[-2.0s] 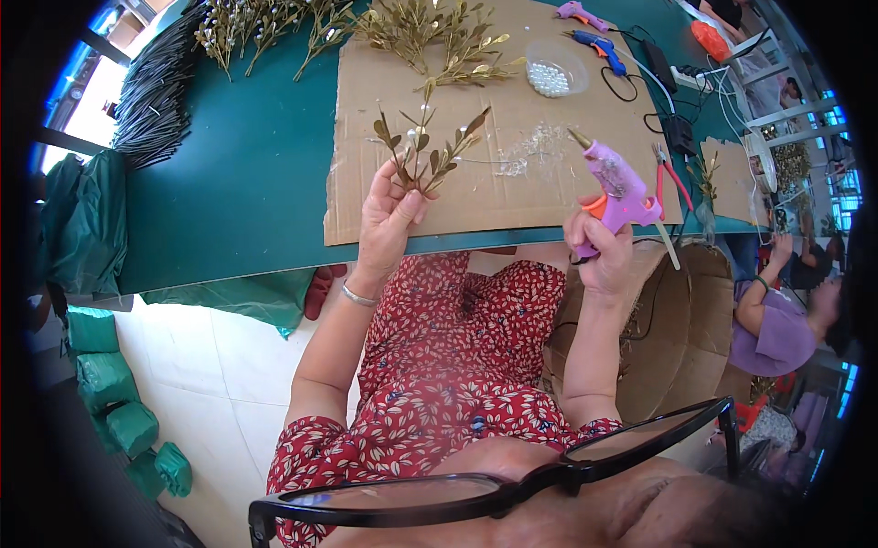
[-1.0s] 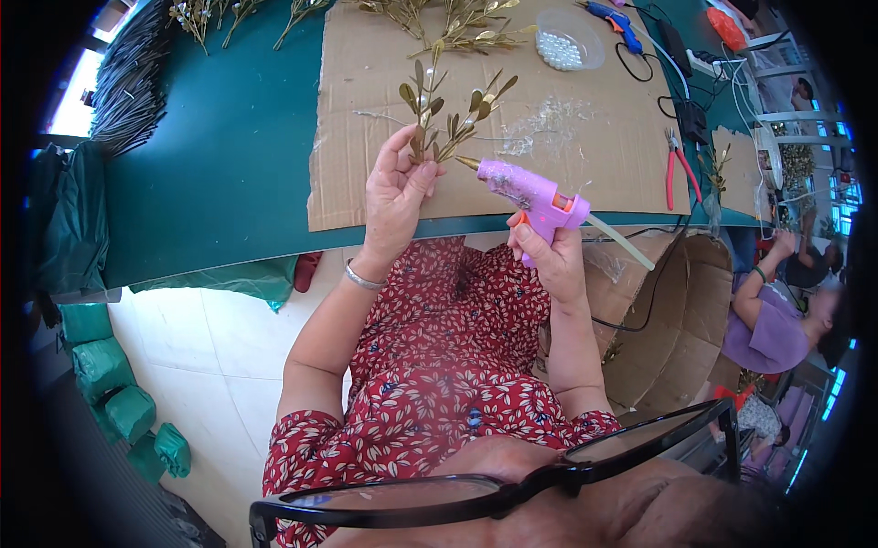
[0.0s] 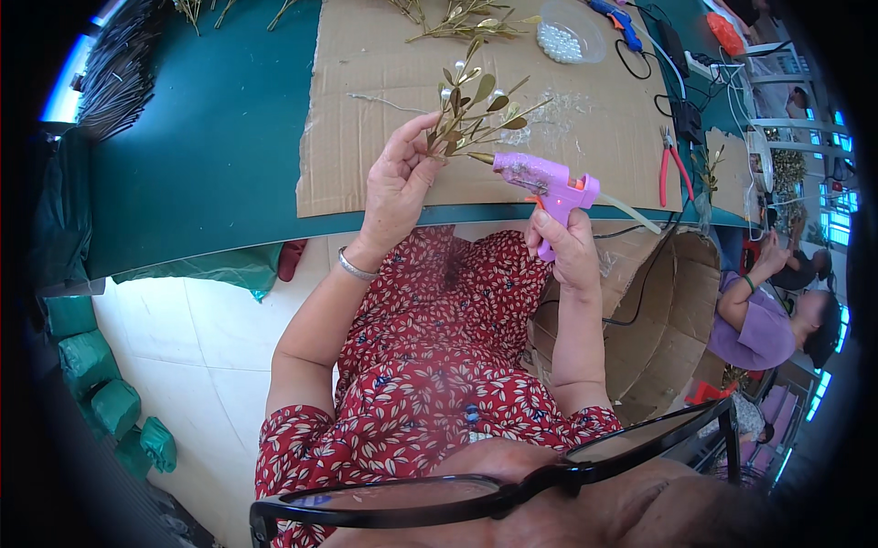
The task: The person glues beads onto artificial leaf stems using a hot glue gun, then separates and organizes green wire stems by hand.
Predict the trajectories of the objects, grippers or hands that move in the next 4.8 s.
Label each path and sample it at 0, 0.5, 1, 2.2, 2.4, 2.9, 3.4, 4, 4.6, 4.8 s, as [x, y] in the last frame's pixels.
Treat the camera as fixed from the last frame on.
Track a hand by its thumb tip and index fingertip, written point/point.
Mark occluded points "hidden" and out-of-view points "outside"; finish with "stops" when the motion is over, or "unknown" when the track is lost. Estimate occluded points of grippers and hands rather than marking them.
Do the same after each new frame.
gold leaf sprig with white beads: [469, 112] [469, 111] [463, 106] [446, 95] [454, 93] [446, 95] [411, 98] [430, 102] [448, 104] [454, 108]
pink hot glue gun: [545, 179] [545, 177] [538, 176] [580, 125] stops
white pearl bead: hidden hidden hidden hidden hidden hidden [561, 64] [484, 142] [463, 142] [465, 144]
left hand: [443, 159]/[434, 117] [443, 158]/[433, 114] [438, 157]/[428, 114] [431, 144]/[420, 103] [437, 140]/[427, 99] [436, 145]/[428, 101] [409, 143]/[400, 108] [423, 147]/[414, 109] [432, 153]/[418, 112] [434, 152]/[419, 112]
right hand: [538, 212]/[532, 220] [538, 209]/[533, 226] [533, 207]/[527, 220] [625, 84]/[628, 81] [595, 21]/[597, 17] [569, 31]/[568, 26] [565, 69]/[561, 52] [486, 150]/[483, 136] [462, 149]/[464, 134] [463, 152]/[466, 137]

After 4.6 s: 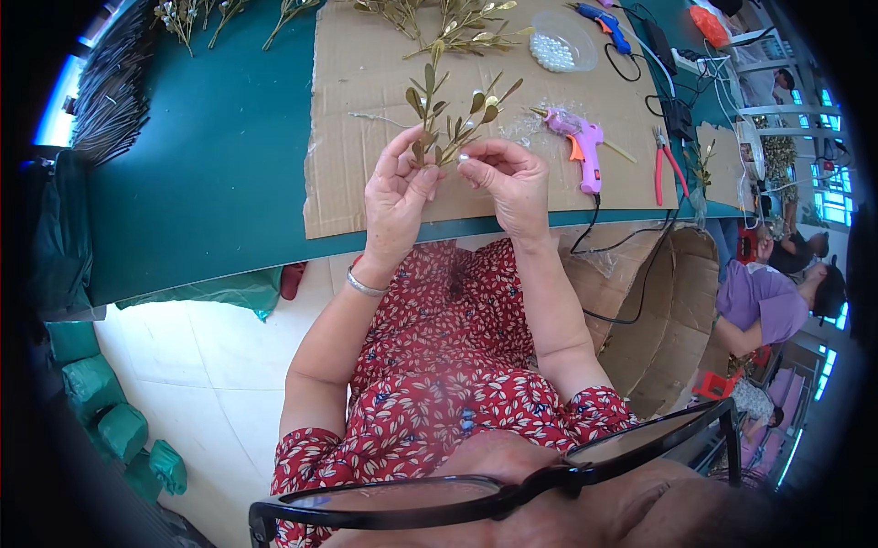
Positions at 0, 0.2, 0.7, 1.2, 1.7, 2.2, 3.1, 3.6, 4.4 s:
gold leaf sprig with white beads: [447, 121] [453, 124] [461, 128] [465, 125] [471, 128] [469, 130] [470, 117] [451, 104] [413, 103]
white pearl bead: [464, 158] [466, 159] [472, 162] [478, 159] [474, 162] [472, 164] [476, 150] [464, 132] [427, 150]
left hand: [434, 169]/[418, 129] [437, 168]/[419, 129] [442, 172]/[427, 132] [439, 173]/[427, 133] [440, 177]/[430, 135] [439, 181]/[432, 138] [440, 170]/[432, 127] [438, 153]/[425, 113] [416, 159]/[405, 127]
right hand: [463, 164]/[465, 149] [465, 167]/[466, 152] [473, 166]/[474, 152] [476, 165]/[477, 153] [474, 167]/[476, 155] [471, 168]/[474, 158] [478, 155]/[476, 142] [479, 150]/[479, 132] [442, 169]/[441, 165]

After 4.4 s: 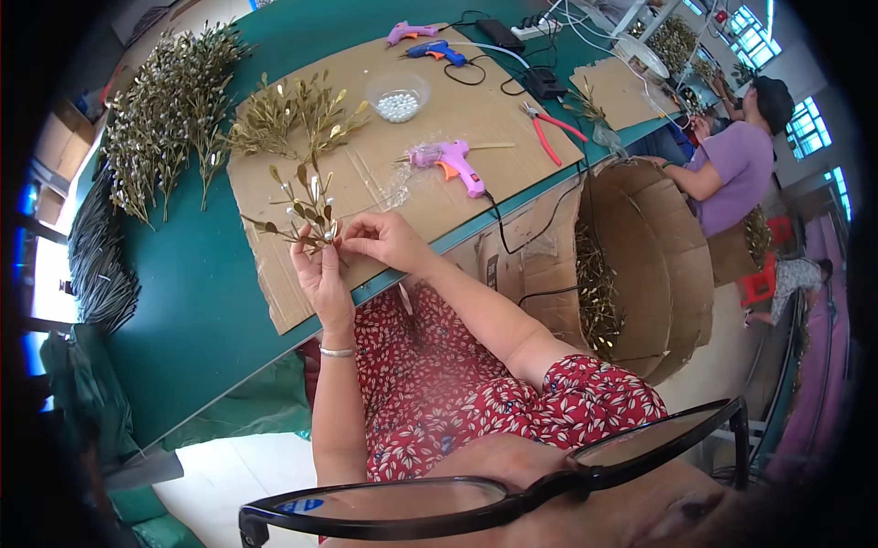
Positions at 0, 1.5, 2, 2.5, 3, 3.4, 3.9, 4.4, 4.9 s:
gold leaf sprig with white beads: [305, 208] [313, 209] [311, 211] [300, 214] [293, 223] [298, 225] [294, 199] [280, 200] [237, 232]
left hand: [325, 245]/[309, 227] [315, 244]/[311, 228] [312, 243]/[310, 226] [314, 245]/[317, 227] [326, 242]/[331, 230] [327, 244]/[333, 235] [308, 245]/[313, 243] [280, 260]/[284, 261] [261, 284]/[265, 287]
right hand: [348, 244]/[348, 241] [329, 250]/[325, 245] [329, 254]/[323, 247] [333, 248]/[329, 244] [344, 245]/[340, 239] [377, 217]/[371, 218] outside outside outside

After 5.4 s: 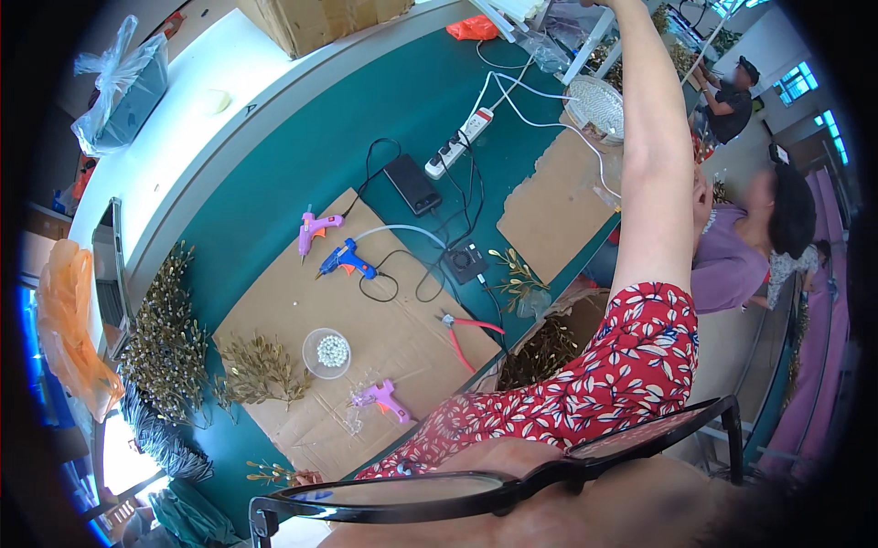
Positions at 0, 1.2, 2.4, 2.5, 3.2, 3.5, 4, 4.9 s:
gold leaf sprig with white beads: [274, 474] [277, 446] [284, 429] stops
banded bundle of dark green stems: hidden hidden [513, 291] [512, 292] [511, 294] [509, 299] [491, 364] [341, 515]
left hand: [289, 470]/[291, 466] [303, 454]/[307, 451] [458, 352]/[470, 329] [457, 351]/[471, 329] [458, 354]/[473, 334] [490, 371]/[483, 345] [462, 409]/[478, 411] [361, 527]/[357, 506]

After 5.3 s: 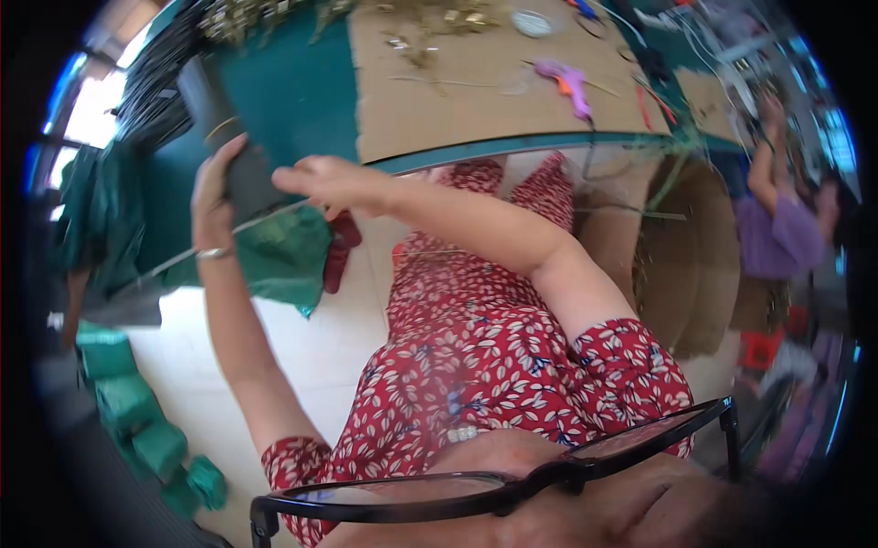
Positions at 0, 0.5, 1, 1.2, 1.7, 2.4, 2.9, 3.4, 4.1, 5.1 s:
banded bundle of dark green stems: [224, 134] [242, 140] stops
bunch of thin light green wires: [672, 162] [672, 162] [672, 162] [662, 155] [655, 132] [663, 107] [662, 102] [648, 87] [653, 85] [193, 121]
left hand: [237, 148]/[246, 155] [353, 86]/[333, 63] [632, 97]/[621, 60] [639, 110]/[623, 69] [632, 113]/[624, 96] [671, 120]/[652, 115] [666, 107]/[654, 106] [650, 94]/[635, 85] [642, 87]/[633, 81] [186, 172]/[167, 184]
right hand: [283, 188]/[298, 185] [696, 222]/[692, 217] [654, 150]/[647, 156] [662, 153]/[658, 156] [655, 128]/[653, 136] [669, 113]/[667, 112] [668, 114]/[664, 111] [623, 89]/[621, 92] [646, 84]/[641, 86] [673, 121]/[671, 114]

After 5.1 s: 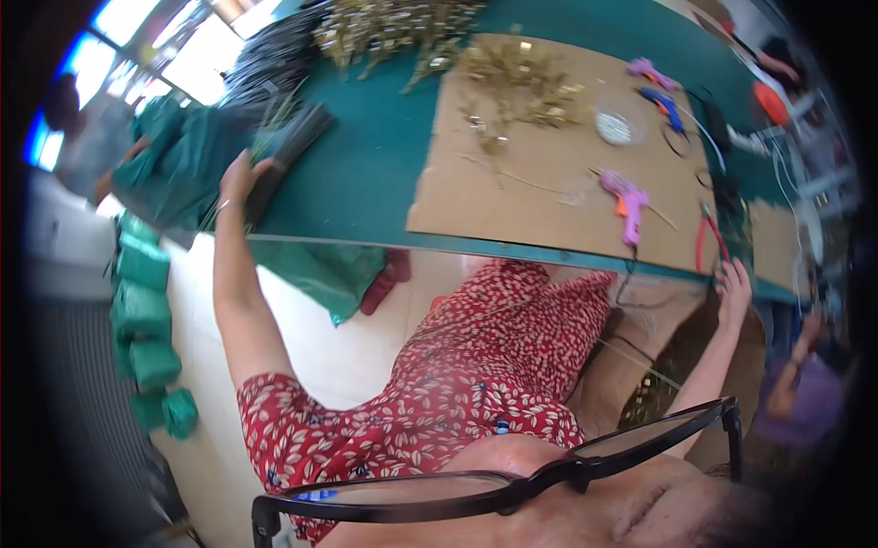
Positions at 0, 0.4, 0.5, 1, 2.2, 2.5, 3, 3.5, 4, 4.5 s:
bunch of thin light green wires: [261, 148] [284, 199] [284, 199] [284, 199] [284, 199] [284, 199] hidden hidden hidden hidden
pair of thin light green wires: hidden [738, 296] [736, 290] [718, 278] [595, 52] [249, 148] hidden hidden hidden hidden
thin light green wire: [645, 364] [645, 364] [645, 364] [645, 364] [645, 364] [645, 364] [645, 364] [647, 344] [648, 316] hidden
black power cable: [631, 347] [631, 347] [631, 347] [631, 347] [631, 347] [631, 347] [631, 347] [661, 355] [645, 344] [622, 338]
left hand: [266, 160]/[249, 161] [229, 130]/[218, 129] [242, 103]/[228, 100] [701, 205]/[697, 196] [567, 80]/[571, 85] [241, 170]/[241, 168] [367, 140]/[361, 127] [610, 348]/[617, 342] [606, 328]/[602, 327] [579, 330]/[594, 318]
right hand: [728, 267]/[730, 258] [760, 300]/[750, 307] [749, 279]/[740, 292] [724, 263]/[725, 274] [764, 275]/[762, 268] [736, 367]/[735, 361] [659, 423]/[660, 417] [652, 370]/[654, 365] [627, 343]/[622, 346] [620, 342]/[624, 346]

